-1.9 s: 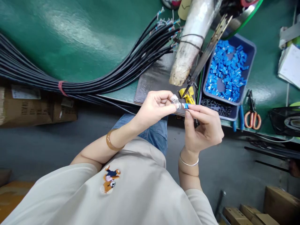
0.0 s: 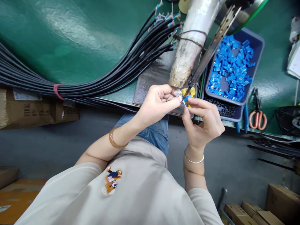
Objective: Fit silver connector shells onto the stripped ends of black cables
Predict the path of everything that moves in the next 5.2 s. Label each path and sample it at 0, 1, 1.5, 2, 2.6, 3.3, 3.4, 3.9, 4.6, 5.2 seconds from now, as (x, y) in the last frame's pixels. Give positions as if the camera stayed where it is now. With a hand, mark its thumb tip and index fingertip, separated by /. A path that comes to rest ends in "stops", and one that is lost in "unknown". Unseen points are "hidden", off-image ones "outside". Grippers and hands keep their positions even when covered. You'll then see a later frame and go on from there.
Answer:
black cable: (170, 99) (169, 100) (169, 100) (166, 106) (167, 106) (168, 102) (168, 102) (167, 103) (168, 101) (167, 105)
small blue connector: (187, 99) (185, 100) (185, 101) (183, 107) (184, 105) (186, 102) (186, 101) (184, 103) (187, 100) (185, 103)
left hand: (182, 100)/(178, 104) (179, 102)/(174, 105) (180, 103)/(175, 106) (181, 106)/(178, 110) (179, 107)/(176, 111) (179, 103)/(179, 106) (179, 103)/(181, 105) (180, 104)/(178, 107) (180, 103)/(178, 105) (179, 107)/(176, 110)

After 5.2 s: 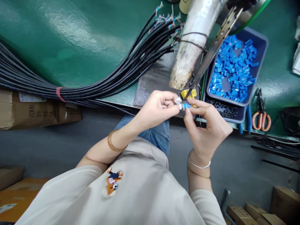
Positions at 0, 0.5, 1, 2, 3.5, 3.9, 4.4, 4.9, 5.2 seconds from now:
black cable: (168, 107) (152, 166) (160, 121) (165, 117) (168, 110) (169, 108) (168, 109) (166, 116) (163, 116)
small blue connector: (187, 106) (163, 194) (183, 119) (187, 118) (185, 105) (186, 103) (185, 105) (185, 114) (186, 111)
left hand: (180, 109)/(177, 112) (158, 173)/(152, 177) (176, 126)/(172, 122) (177, 118)/(174, 122) (178, 107)/(178, 111) (178, 105)/(179, 109) (179, 106)/(178, 110) (179, 118)/(174, 119) (179, 116)/(176, 117)
right hand: (190, 112)/(189, 114) (299, 168)/(289, 157) (186, 114)/(184, 117) (186, 122)/(185, 113) (186, 115)/(186, 115) (186, 113)/(187, 113) (185, 115)/(186, 116) (189, 117)/(187, 112) (180, 117)/(181, 118)

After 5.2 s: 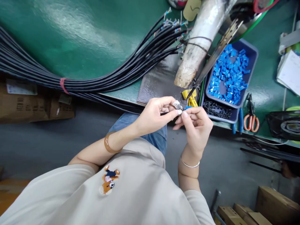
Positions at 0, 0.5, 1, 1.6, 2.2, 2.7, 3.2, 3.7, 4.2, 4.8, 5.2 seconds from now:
black cable: (166, 112) (169, 108) (171, 104) (171, 104) (170, 105) (170, 105) (169, 107) (168, 110) (168, 110) (171, 102) (170, 100)
small blue connector: (187, 109) (187, 104) (189, 100) (189, 99) (189, 100) (189, 101) (188, 103) (190, 108) (188, 109) (189, 100) (188, 100)
thin solder wire: hidden hidden hidden hidden hidden hidden hidden (193, 98) (188, 102) hidden hidden
left hand: (181, 113)/(179, 114) (183, 106)/(179, 110) (182, 101)/(180, 106) (184, 101)/(181, 105) (184, 101)/(182, 105) (184, 101)/(182, 105) (183, 106)/(180, 109) (183, 115)/(184, 113) (183, 113)/(182, 114) (186, 101)/(181, 105) (186, 102)/(181, 106)
right hand: (182, 114)/(182, 116) (187, 115)/(191, 113) (188, 111)/(190, 111) (190, 110)/(189, 109) (189, 111)/(191, 112) (188, 110)/(189, 109) (189, 111)/(191, 111) (184, 116)/(184, 116) (187, 116)/(188, 115) (188, 110)/(188, 110) (188, 109)/(189, 109)

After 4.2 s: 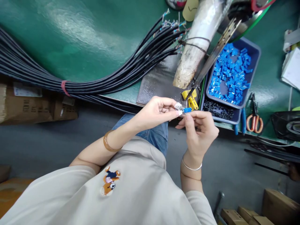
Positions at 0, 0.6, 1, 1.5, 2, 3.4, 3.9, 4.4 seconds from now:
black cable: (167, 111) (170, 103) (168, 101) (169, 102) (167, 107) (157, 134) stops
small blue connector: (187, 110) (188, 101) (186, 101) (187, 99) (185, 101) (170, 147) stops
black cable: hidden hidden hidden hidden hidden (150, 99) (159, 131) (169, 113)
thin solder wire: (187, 103) hidden hidden hidden hidden hidden (221, 74) (214, 101)
left hand: (182, 114)/(182, 115) (185, 102)/(180, 105) (185, 103)/(180, 106) (187, 100)/(179, 104) (182, 102)/(179, 106) (141, 109)/(136, 113) (151, 130)/(147, 133) (181, 116)/(181, 118)
right hand: (187, 117)/(188, 116) (187, 111)/(187, 111) (188, 110)/(188, 110) (188, 110)/(188, 109) (185, 111)/(185, 112) unknown

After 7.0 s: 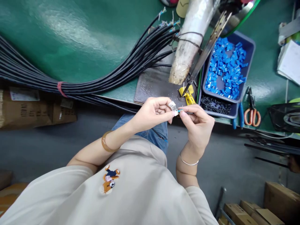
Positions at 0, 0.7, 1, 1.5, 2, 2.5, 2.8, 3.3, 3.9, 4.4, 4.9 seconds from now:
black cable: (164, 111) (161, 121) (161, 112) (164, 113) (164, 114) (163, 115) (164, 115) (164, 115) (164, 116) stops
thin solder wire: (202, 83) (186, 87) (186, 86) (186, 85) (186, 85) hidden hidden hidden hidden hidden hidden
small black plastic wire holder: (180, 111) (186, 114) (189, 115) hidden hidden hidden hidden hidden (181, 114) (178, 116) (179, 117)
left hand: (178, 115)/(173, 114) (172, 130)/(169, 130) (176, 117)/(173, 115) (179, 117)/(176, 114) (177, 116)/(179, 106) (178, 115)/(178, 112) (177, 115)/(178, 113) (176, 115)/(176, 115) (176, 116)/(176, 118) (176, 118)/(172, 120) (175, 119)/(173, 122)
right hand: (180, 112)/(179, 110) (175, 123)/(176, 123) (190, 115)/(190, 115) (182, 112)/(182, 113) (181, 113)/(181, 116) (187, 113)/(186, 110) (185, 114)/(184, 112) (185, 114)/(184, 112) (183, 114)/(184, 114) (182, 118)/(180, 113) (181, 119)/(180, 118)

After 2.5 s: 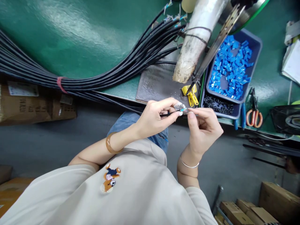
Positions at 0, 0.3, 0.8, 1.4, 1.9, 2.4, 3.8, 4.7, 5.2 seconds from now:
left hand: (181, 114)/(181, 112) (180, 114)/(181, 112) (179, 115)/(179, 114) (179, 116)/(179, 117) (179, 117)/(175, 119) (178, 119)/(176, 121) (182, 113)/(177, 114) (183, 112)/(174, 113) (178, 114)/(177, 116)
right hand: (190, 113)/(189, 110) (189, 113)/(188, 112) (188, 114)/(188, 112) (186, 114)/(187, 114) (185, 117)/(183, 113) (183, 119)/(183, 117) (190, 117)/(189, 111) (182, 111)/(185, 108) (183, 110)/(185, 108)

